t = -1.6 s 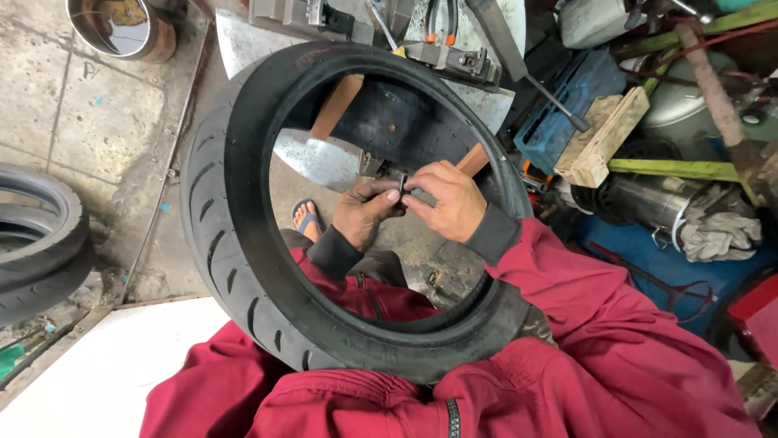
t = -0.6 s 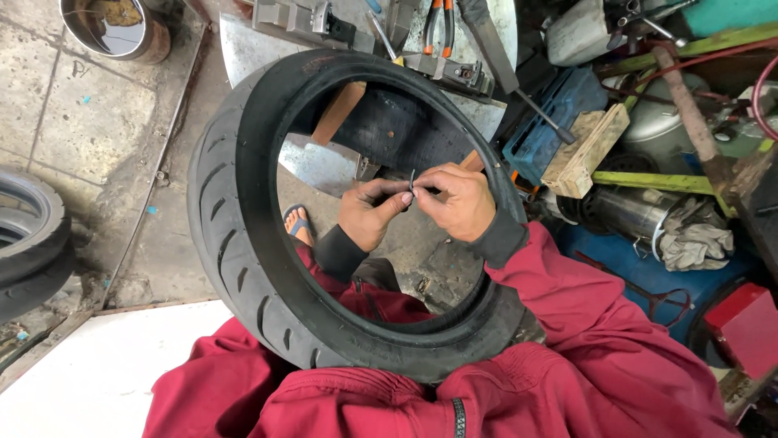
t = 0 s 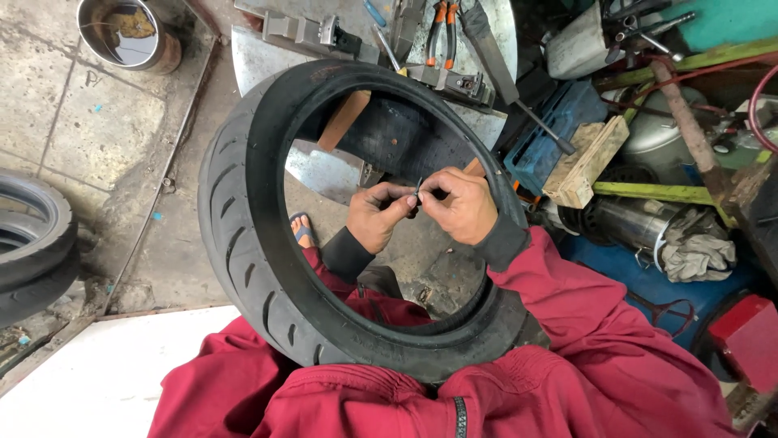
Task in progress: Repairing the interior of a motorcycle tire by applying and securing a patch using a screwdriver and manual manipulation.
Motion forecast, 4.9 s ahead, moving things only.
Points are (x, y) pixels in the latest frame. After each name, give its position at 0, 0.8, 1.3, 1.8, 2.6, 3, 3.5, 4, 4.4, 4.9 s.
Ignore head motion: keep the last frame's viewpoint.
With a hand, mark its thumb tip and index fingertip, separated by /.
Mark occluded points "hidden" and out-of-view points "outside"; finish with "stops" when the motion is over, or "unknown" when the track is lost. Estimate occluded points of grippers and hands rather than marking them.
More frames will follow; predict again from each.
small black tire patch: (418, 190) (424, 193) (411, 162) (397, 159) (392, 154) (392, 153) (392, 160) (389, 162) (390, 158) hidden
left hand: (416, 197)/(413, 190) (392, 201)/(394, 201) (384, 245)/(380, 241) (381, 182)/(374, 173) (387, 156)/(383, 153) (388, 154)/(383, 154) (381, 157)/(380, 155) (385, 157)/(385, 152) (386, 155)/(385, 153) (392, 158)/(387, 155)
right hand: (419, 190)/(429, 199) (430, 186)/(433, 184) (412, 173)/(414, 153) (400, 161)/(400, 153) (397, 157)/(399, 149) (397, 158)/(399, 150) (404, 150)/(407, 140) (396, 157)/(404, 151) stops

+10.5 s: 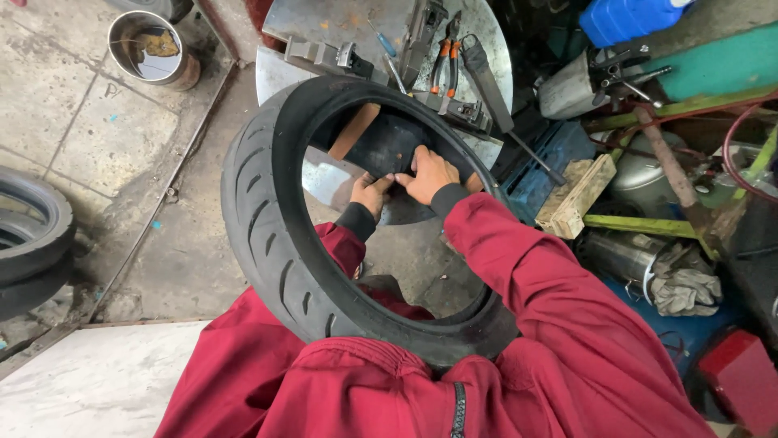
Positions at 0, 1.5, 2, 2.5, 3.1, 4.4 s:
black motorcycle tire: (275, 224) (243, 211) (248, 217) (231, 230) (157, 304) (261, 235)
left hand: (394, 175)/(392, 171) (383, 175)/(380, 175) (391, 173)/(388, 173) (386, 176)/(372, 176) (331, 228)/(319, 227) (400, 174)/(391, 169)
right hand: (398, 177)/(417, 168) (436, 138)/(431, 133) (453, 129)/(448, 145) (430, 194)/(438, 153) (387, 230)/(395, 189) (485, 163)/(491, 155)

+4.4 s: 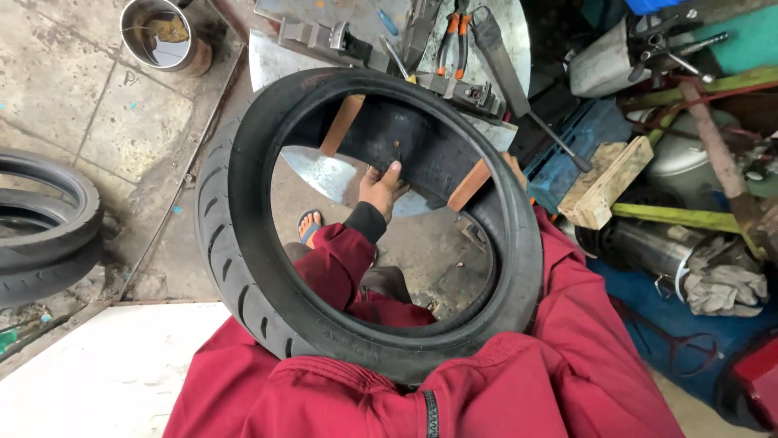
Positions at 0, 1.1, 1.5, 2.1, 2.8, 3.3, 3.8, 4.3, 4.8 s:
left hand: (400, 159)/(392, 154) (400, 187)/(395, 183) (394, 175)/(391, 167) (394, 170)/(395, 162) (396, 168)/(395, 162) (398, 166)/(400, 166) (399, 165)/(400, 161) (404, 172)/(403, 164) (402, 173)/(402, 167)
right hand: (498, 147)/(505, 138) (447, 147)/(461, 136) (398, 167)/(404, 162) (404, 163)/(402, 157) (403, 172)/(404, 165) (402, 168)/(404, 163) (401, 168)/(405, 162) (404, 163)/(408, 159) (404, 171)/(410, 165)

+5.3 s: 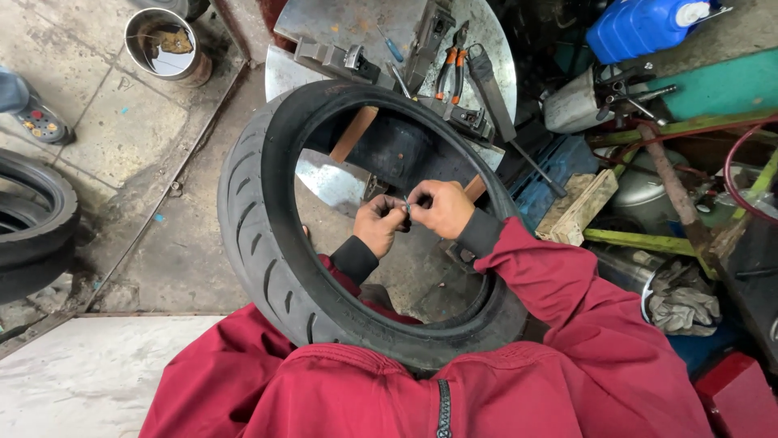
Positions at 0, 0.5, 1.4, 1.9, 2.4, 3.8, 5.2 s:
small black tire patch: (406, 212) (412, 215) (408, 156) (402, 155) (400, 155) (401, 155) hidden
left hand: (405, 208)/(405, 205) (401, 211)/(405, 210) (365, 231)/(361, 224) (378, 219)/(370, 215) (391, 176)/(386, 171) (399, 156)/(387, 153) (401, 153)/(385, 144)
right hand: (409, 207)/(408, 197) (414, 206)/(416, 205) (412, 158)/(409, 151) (408, 156)/(407, 150) (406, 154)/(405, 145) (406, 157)/(414, 148) (406, 156)/(422, 160)

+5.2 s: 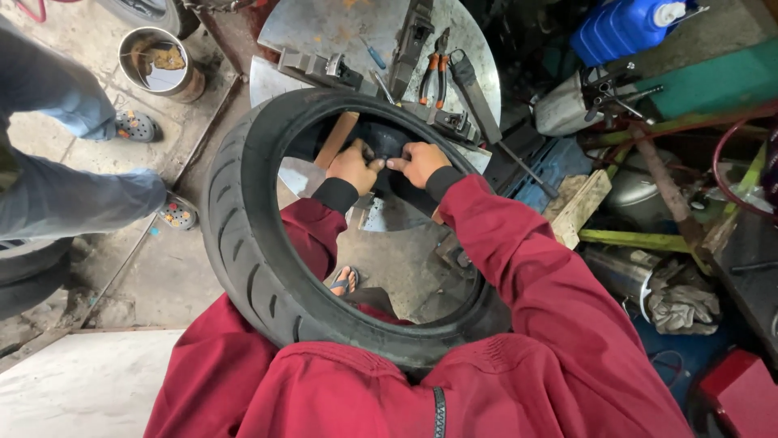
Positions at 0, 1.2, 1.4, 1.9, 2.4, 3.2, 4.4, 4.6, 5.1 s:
left hand: (382, 159)/(367, 150) (380, 156)/(368, 152) (379, 156)/(371, 156) (351, 164)/(347, 169) (359, 153)/(356, 178) (359, 152)/(358, 182) (356, 155)/(358, 174) (350, 155)/(356, 170) (341, 148)/(357, 173)
right hand: (388, 162)/(405, 165) (392, 152)/(401, 168) (398, 160)/(401, 168) (352, 229)/(359, 177) (345, 228)/(354, 171) (348, 216)/(365, 174) (357, 211)/(361, 179) (375, 155)/(378, 158) (409, 160)/(505, 41)

